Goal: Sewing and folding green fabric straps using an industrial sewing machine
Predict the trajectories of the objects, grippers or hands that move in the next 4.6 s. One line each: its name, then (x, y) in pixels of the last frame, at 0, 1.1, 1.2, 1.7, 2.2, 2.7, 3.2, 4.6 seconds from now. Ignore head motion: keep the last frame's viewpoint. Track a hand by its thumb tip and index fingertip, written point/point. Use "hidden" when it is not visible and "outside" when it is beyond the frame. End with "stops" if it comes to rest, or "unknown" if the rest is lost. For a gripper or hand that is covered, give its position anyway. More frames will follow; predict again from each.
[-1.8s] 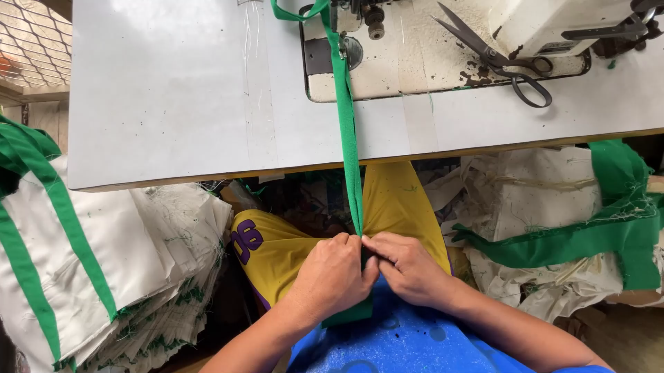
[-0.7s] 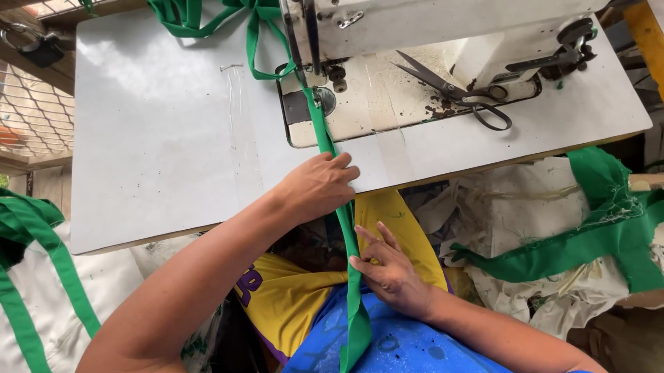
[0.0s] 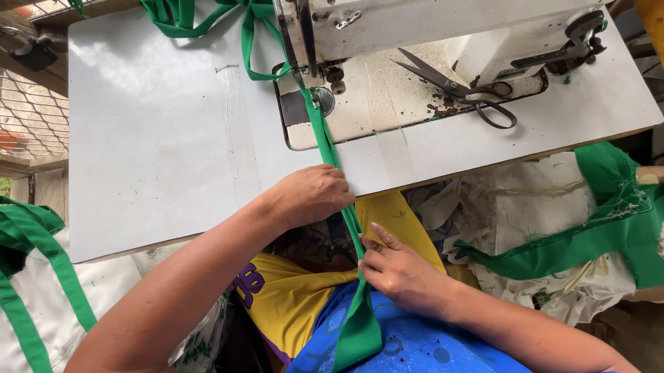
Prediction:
left hand: (341, 200)/(335, 203) (346, 222)/(355, 223) (345, 219)/(350, 219) (347, 221)/(348, 218) (351, 222)/(348, 218) (355, 231)/(344, 211) (323, 152)/(320, 157) (322, 158)/(325, 166)
right hand: (371, 267)/(364, 266) (365, 276)/(354, 269) (363, 273)/(353, 268) (362, 273)/(349, 268) (359, 278)/(347, 268) (360, 281)/(345, 272) (359, 274)/(349, 270) (355, 267)/(357, 275)

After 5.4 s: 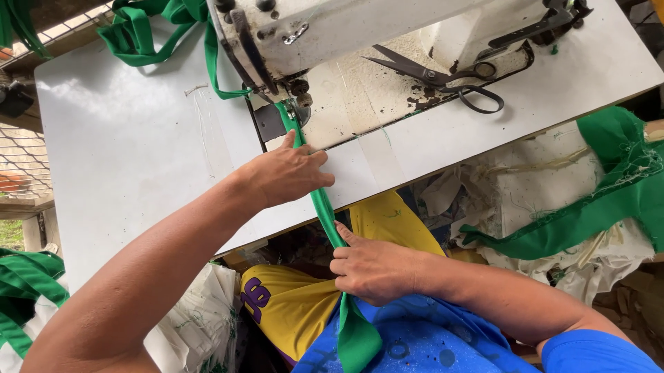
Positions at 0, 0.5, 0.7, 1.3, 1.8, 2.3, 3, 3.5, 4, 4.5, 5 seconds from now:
green fabric strap: (322, 204) (322, 210) (323, 211) (323, 215) (323, 215) (320, 211) (318, 206) (315, 201) (319, 202) (319, 205) (308, 177)
left hand: (301, 172)/(331, 185) (309, 177)/(317, 183) (314, 179)/(314, 186) (315, 173)/(314, 181) (320, 178)/(320, 171) (318, 168)/(301, 141) (278, 153)/(293, 134) (293, 143)/(300, 148) (300, 136)/(291, 145) (320, 185)/(308, 156) (322, 183)/(305, 154)
right hand: (349, 286)/(352, 280) (343, 293)/(349, 285) (347, 292)/(354, 285) (350, 293)/(341, 288) (344, 294)/(340, 286) (347, 284)/(336, 283) (351, 287)/(347, 274) (344, 289)/(338, 284) (344, 288)/(339, 283) (346, 295)/(336, 285) (335, 275)/(328, 269)

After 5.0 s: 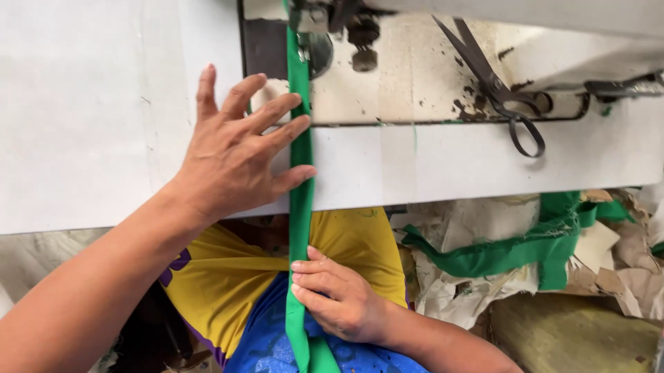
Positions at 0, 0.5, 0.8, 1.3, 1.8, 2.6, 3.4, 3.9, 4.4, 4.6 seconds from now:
green fabric strap: (301, 161) (300, 165) (303, 169) (304, 167) (304, 165) (299, 163) (301, 156) (296, 107) stops
left hand: (316, 174)/(304, 123) (295, 120)/(312, 120) (302, 120)/(301, 121) (305, 166)/(312, 143) (304, 134)/(320, 115) (290, 123)/(294, 131) (308, 192)/(303, 144) (302, 130)/(292, 87) unknown
right hand: (302, 303)/(294, 292) (297, 264)/(292, 246) (301, 256)/(295, 249) (304, 272)/(297, 254) (305, 241)/(298, 224) (304, 249)/(298, 237) (308, 250)/(300, 231) (301, 179)/(294, 166) (298, 104)/(293, 91) (301, 102)/(299, 99)

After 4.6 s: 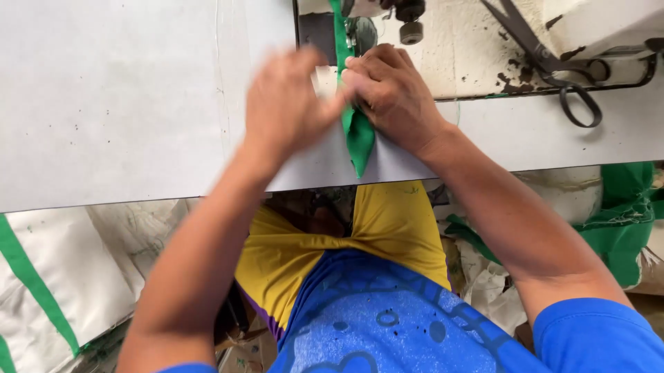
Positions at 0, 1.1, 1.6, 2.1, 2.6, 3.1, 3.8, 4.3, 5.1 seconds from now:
green fabric strap: (347, 83) (350, 98) (347, 94) (350, 95) (348, 90) (344, 92) (343, 89) (349, 75) (348, 84)
left hand: (357, 80)/(321, 70) (353, 166)/(341, 136) (356, 157)/(340, 159) (336, 144)/(345, 161) (342, 166)/(340, 176) (338, 170)/(337, 175) (338, 183)/(331, 184) (344, 177)/(340, 169) (331, 92)/(350, 82)
right hand: (353, 83)/(351, 79) (376, 143)/(371, 170) (356, 161)/(360, 180) (355, 163)/(356, 183) (355, 167)/(356, 186) (352, 173)/(351, 186) (366, 186)/(329, 167) (354, 169)/(348, 162) (352, 170)/(347, 159)

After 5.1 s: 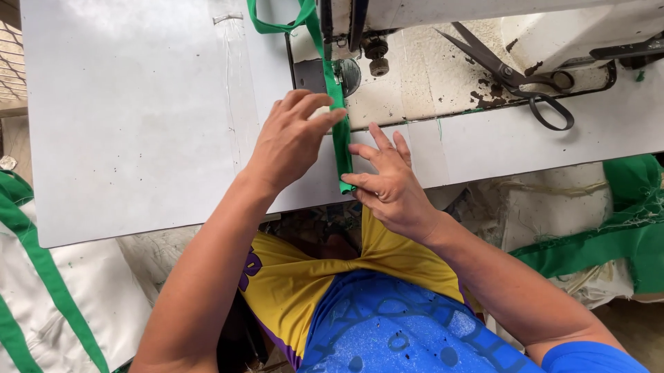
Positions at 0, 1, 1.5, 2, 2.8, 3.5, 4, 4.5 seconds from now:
green fabric strap: (338, 114) (346, 141) (341, 109) (340, 111) (339, 110) (336, 95) (335, 91) (333, 86)
left hand: (324, 122)/(339, 112) (348, 128)/(343, 128) (342, 123)/(339, 104) (338, 133)/(350, 107) (349, 158)/(344, 127) (341, 116)/(336, 96) (335, 112)/(333, 104) (330, 125)/(339, 111)
right hand: (349, 187)/(344, 177) (354, 191)/(351, 183) (349, 194)/(345, 180) (355, 195)/(346, 181) (352, 198)/(347, 186) (342, 137)/(339, 137) (345, 117)/(344, 121) (351, 126)/(346, 123)

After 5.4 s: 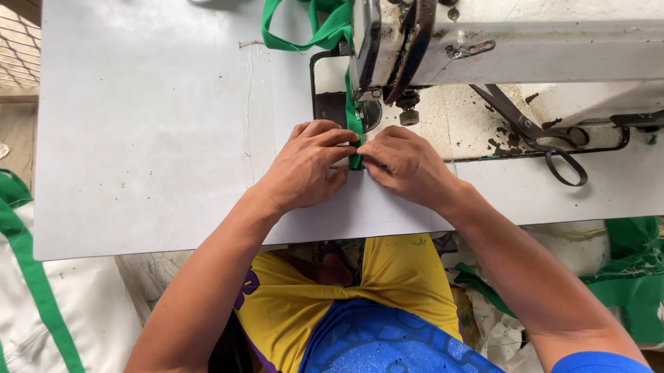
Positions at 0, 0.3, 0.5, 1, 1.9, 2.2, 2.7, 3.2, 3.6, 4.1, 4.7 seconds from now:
green fabric strap: (354, 122) (353, 118) (351, 113) (352, 114) (351, 113) (351, 117) (354, 124) (354, 118) (356, 126) (357, 125) (335, 77)
left hand: (343, 169)/(355, 155) (337, 165)/(354, 155) (352, 169)/(354, 155) (352, 146)/(356, 143) (352, 146)/(363, 137) (352, 153)/(362, 144) (348, 152)/(354, 149) (357, 159)/(359, 151) (357, 167)/(360, 158) (356, 159)/(358, 151) (348, 113)/(356, 106)
right hand: (365, 162)/(359, 157) (363, 158)/(363, 160) (361, 150)/(361, 150) (365, 139)/(359, 136) (363, 144)/(370, 146) (361, 147)/(369, 149) (358, 160)/(362, 165) (358, 180)/(360, 173) (362, 191)/(365, 175) (346, 197)/(362, 167) (454, 278)/(456, 260)

